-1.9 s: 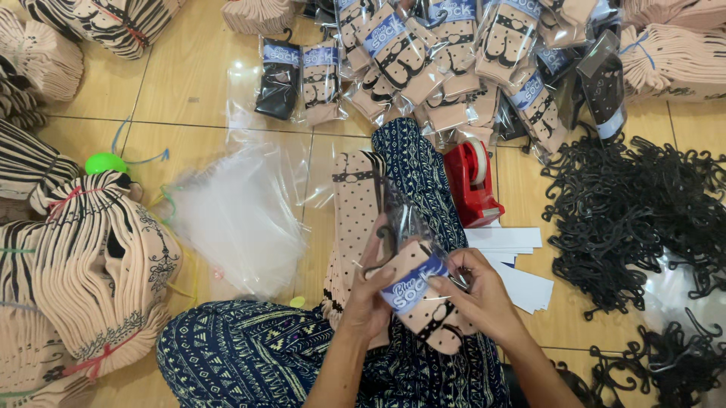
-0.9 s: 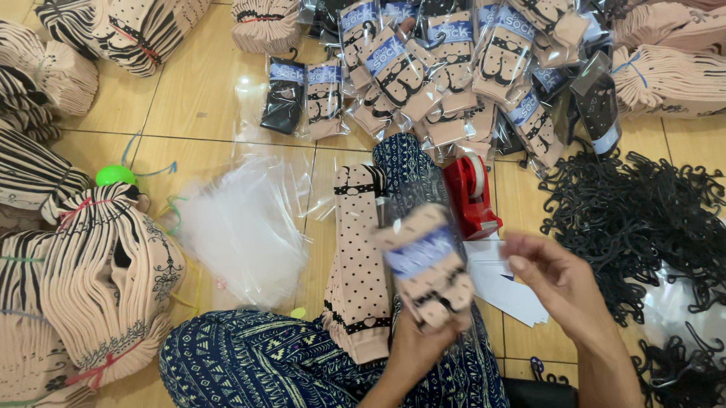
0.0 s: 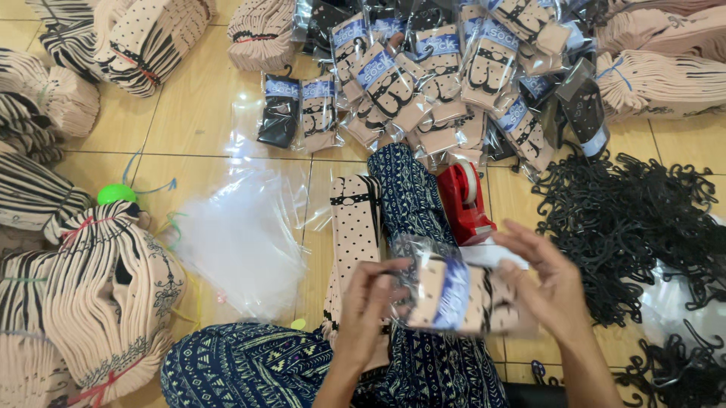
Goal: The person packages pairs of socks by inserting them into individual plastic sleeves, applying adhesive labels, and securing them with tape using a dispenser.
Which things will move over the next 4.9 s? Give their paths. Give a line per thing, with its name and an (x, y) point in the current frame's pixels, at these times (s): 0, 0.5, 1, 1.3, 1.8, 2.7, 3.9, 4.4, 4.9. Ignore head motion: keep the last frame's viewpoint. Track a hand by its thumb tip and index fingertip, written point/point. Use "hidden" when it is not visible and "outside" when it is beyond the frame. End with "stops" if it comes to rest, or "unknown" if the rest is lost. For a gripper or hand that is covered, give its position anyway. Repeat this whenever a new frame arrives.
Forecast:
beige polka-dot sock pair with blue label: (467, 297) (443, 260) (458, 232) (433, 251) (435, 258) (435, 270) (417, 54) stops
clear plastic sleeve: (463, 295) (466, 252) (457, 252) (435, 267) (435, 260) (435, 274) (417, 54) stops
beige polka-dot sock pair: (356, 244) (356, 244) (356, 244) (356, 244) (356, 244) (356, 244) (348, 258) (364, 296) (367, 297)
left hand: (388, 275)/(396, 274) (346, 290)/(353, 276) (437, 285)/(438, 286) (420, 325)/(424, 317) (413, 296)/(408, 304) (406, 301)/(398, 311) (329, 246)/(364, 249) (354, 289)/(358, 277) (353, 286)/(361, 274)
right hand: (501, 268)/(505, 224) (495, 249)/(504, 224) (485, 279)/(492, 270) (469, 322)/(465, 313) (483, 243)/(484, 237) (436, 289)/(460, 281) (369, 226)/(370, 219) (554, 237)/(567, 222) (618, 272)/(610, 249)

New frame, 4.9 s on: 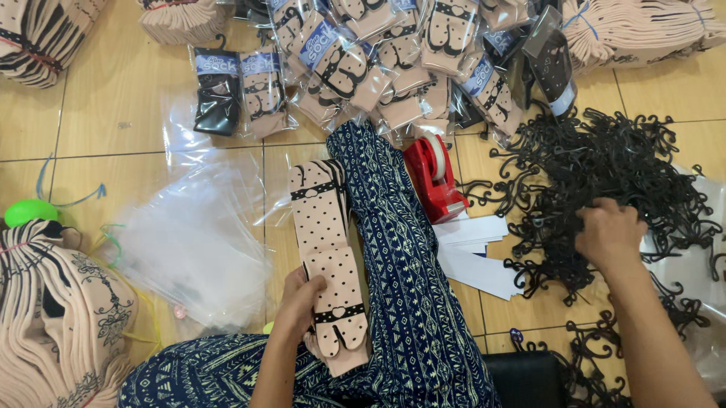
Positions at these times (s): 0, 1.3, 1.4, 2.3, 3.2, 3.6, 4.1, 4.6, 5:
beige polka-dot sock pair: (336, 304) (345, 310) (343, 313) (432, 330) (437, 334) (442, 335) (441, 332) stops
black plastic hanger hook: (585, 218) (337, 255) (338, 260) hidden (418, 263) hidden hidden hidden hidden
blue and white paper sock label: hidden hidden hidden (469, 252) (425, 298) (428, 295) (432, 290) stops
left hand: (323, 285)/(330, 270) (329, 269)/(334, 265) (333, 271)/(345, 261) (400, 277)/(393, 265) (402, 305)/(408, 283) (418, 276)/(415, 283) (419, 281)/(414, 287) stops
right hand: (586, 235)/(578, 212) (364, 242)/(353, 248) (356, 256)/(335, 246) (487, 257)/(485, 252) (455, 300)/(444, 282) (438, 282)/(435, 285) (450, 199)/(452, 197) (449, 282)/(441, 250) (459, 291)/(465, 263)

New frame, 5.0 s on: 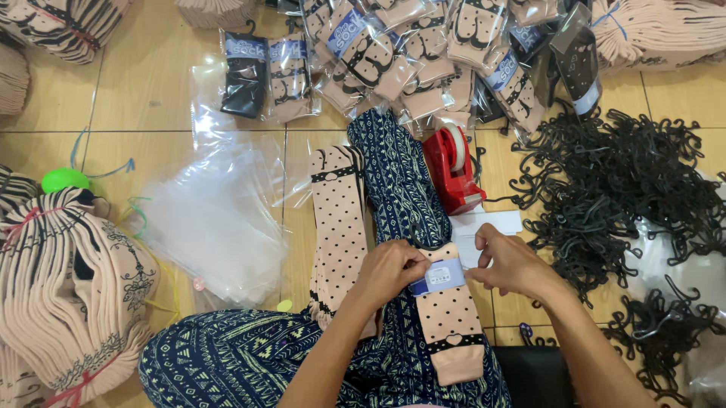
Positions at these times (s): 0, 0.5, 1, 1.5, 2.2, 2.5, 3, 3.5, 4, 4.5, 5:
beige polka-dot sock pair: (447, 313) (453, 304) (428, 297) (437, 319) (431, 290) (442, 296) (439, 306) (425, 289) (395, 251) (366, 215) (463, 285)
black plastic hanger hook: hidden hidden (389, 242) (387, 235) (386, 226) (392, 238) (396, 236) (389, 217) (354, 171) (307, 145) (429, 231)
blue and white paper sock label: (440, 275) (438, 269) (423, 283) (429, 301) (424, 272) (430, 277) (427, 289) (412, 270) (377, 220) (342, 188) (458, 284)
clear plastic sleeve: hidden (233, 214) (327, 226) (340, 222) (353, 217) (353, 220) (368, 223) (390, 201) (367, 207) (355, 203) (451, 276)
left hand: (427, 267)/(425, 271) (256, 245)/(253, 232) (331, 259)/(311, 225) (350, 252)/(328, 218) (353, 244)/(331, 205) (338, 235)/(334, 212) (374, 257)/(335, 201) (380, 254)/(390, 213) (387, 231)/(380, 220) (422, 261)/(400, 231) (412, 280)/(364, 202)
right hand: (470, 280)/(478, 253) (432, 280)/(447, 262) (435, 287)/(438, 238) (440, 309)/(431, 250) (435, 271)/(452, 207) (445, 273)/(449, 213) (440, 288)/(439, 223) (421, 269)/(416, 256) (414, 269)/(417, 247) (414, 269)/(427, 209) (440, 231)/(429, 212)

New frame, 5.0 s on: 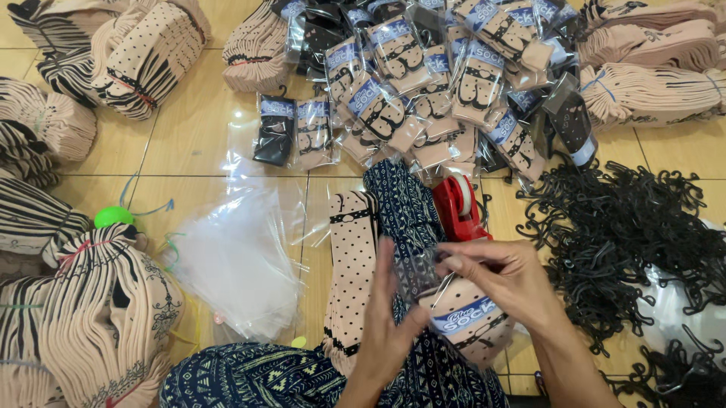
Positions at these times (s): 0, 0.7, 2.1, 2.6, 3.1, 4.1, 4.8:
beige polka-dot sock pair: (471, 317) (457, 327) (417, 263) (417, 265) (436, 266) hidden (354, 46)
black plastic hanger hook: (439, 267) (423, 277) hidden hidden hidden hidden hidden
blue and white paper sock label: (466, 316) (455, 329) (412, 229) (413, 229) (439, 232) hidden hidden
clear plastic sleeve: (459, 308) (454, 321) (419, 267) (419, 267) (437, 270) hidden (354, 46)
beige polka-dot sock pair: (353, 272) (353, 272) (353, 272) (353, 272) (353, 272) (351, 260) (365, 313)
left hand: (424, 307)/(381, 240) (426, 295)/(421, 286) (403, 323)/(403, 320) (402, 302)/(396, 323) (418, 303)/(412, 319) (363, 273)/(359, 252) (354, 305)/(360, 291)
right hand: (449, 267)/(439, 250) (431, 281)/(428, 274) (464, 330)/(465, 323) (475, 236)/(481, 229) (471, 274)/(476, 281) (361, 201)/(343, 154) (451, 261)/(440, 251)

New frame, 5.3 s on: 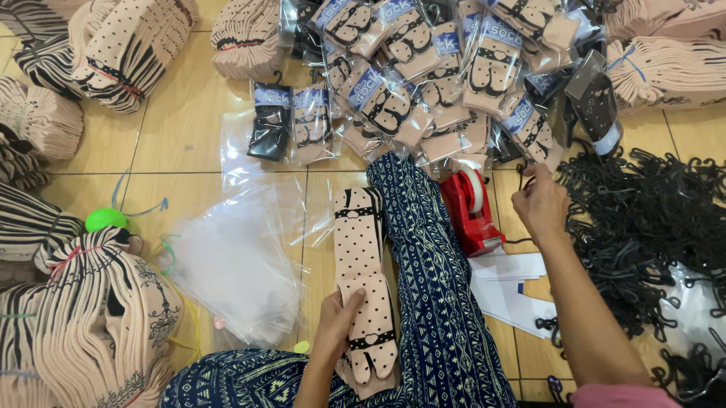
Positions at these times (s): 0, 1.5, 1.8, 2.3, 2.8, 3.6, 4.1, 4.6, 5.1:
beige polka-dot sock pair: (368, 326) (447, 370) (461, 362) (470, 369) (470, 368) (481, 358) (486, 361) (475, 339) (476, 329)
black plastic hanger hook: (524, 177) (395, 299) (447, 298) (467, 303) (459, 298) hidden hidden hidden hidden
blue and white paper sock label: hidden (501, 294) (505, 291) (487, 304) (465, 329) (471, 319) (464, 323) (459, 322) (471, 315)
clear plastic sleeve: hidden hidden hidden hidden hidden hidden hidden (260, 255) (309, 261)
left hand: (362, 290)/(364, 284) (436, 370)/(413, 313) (441, 329)/(434, 305) (448, 313)/(453, 295) (444, 330)/(446, 318) (456, 310)/(451, 317) (461, 305)/(459, 306) (309, 268)/(272, 262) (335, 292)/(321, 274)
right hand: (525, 196)/(526, 175) (504, 295)/(503, 282) (519, 295)/(518, 289) (486, 308)/(484, 294) (495, 340)/(485, 316) (488, 235)/(491, 233) (464, 321)/(467, 319) (443, 348)/(472, 316) (488, 315)/(484, 283)

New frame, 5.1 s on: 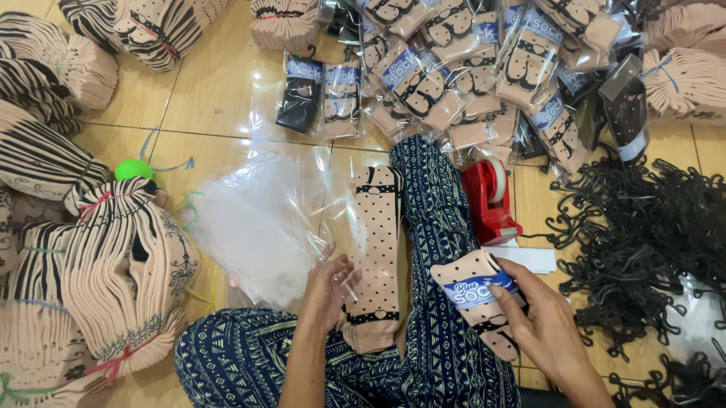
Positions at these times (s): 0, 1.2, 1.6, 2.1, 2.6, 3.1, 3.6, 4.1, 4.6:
beige polka-dot sock pair: (482, 303) (487, 338) (444, 295) (420, 235) (497, 288) (511, 339) (478, 331) (479, 336) (461, 252)
black plastic hanger hook: hidden hidden (405, 228) (378, 174) (521, 227) (470, 281) (459, 267) (450, 269) (377, 289)
blue and white paper sock label: (479, 289) (472, 315) (430, 271) (400, 207) (501, 286) (506, 331) (474, 329) (473, 334) (424, 268)
clear plastic sleeve: (323, 227) (436, 225) (410, 234) (413, 229) (493, 279) (503, 329) (477, 326) (477, 330) (477, 248)
left hand: (347, 258)/(333, 243) (446, 304)/(422, 238) (425, 258)/(408, 236) (459, 278)/(442, 252) (500, 338)/(499, 313) (469, 284)/(455, 267) (460, 282)/(455, 274) (449, 278)/(446, 278) (375, 295)/(362, 277)
right hand: (497, 289)/(495, 260) (490, 310)/(497, 248) (464, 312)/(459, 323) (479, 305)/(471, 256) (542, 246)/(537, 227) (487, 272)/(485, 263) (471, 272)/(468, 266) (470, 267)/(469, 265) (492, 265)/(504, 262)

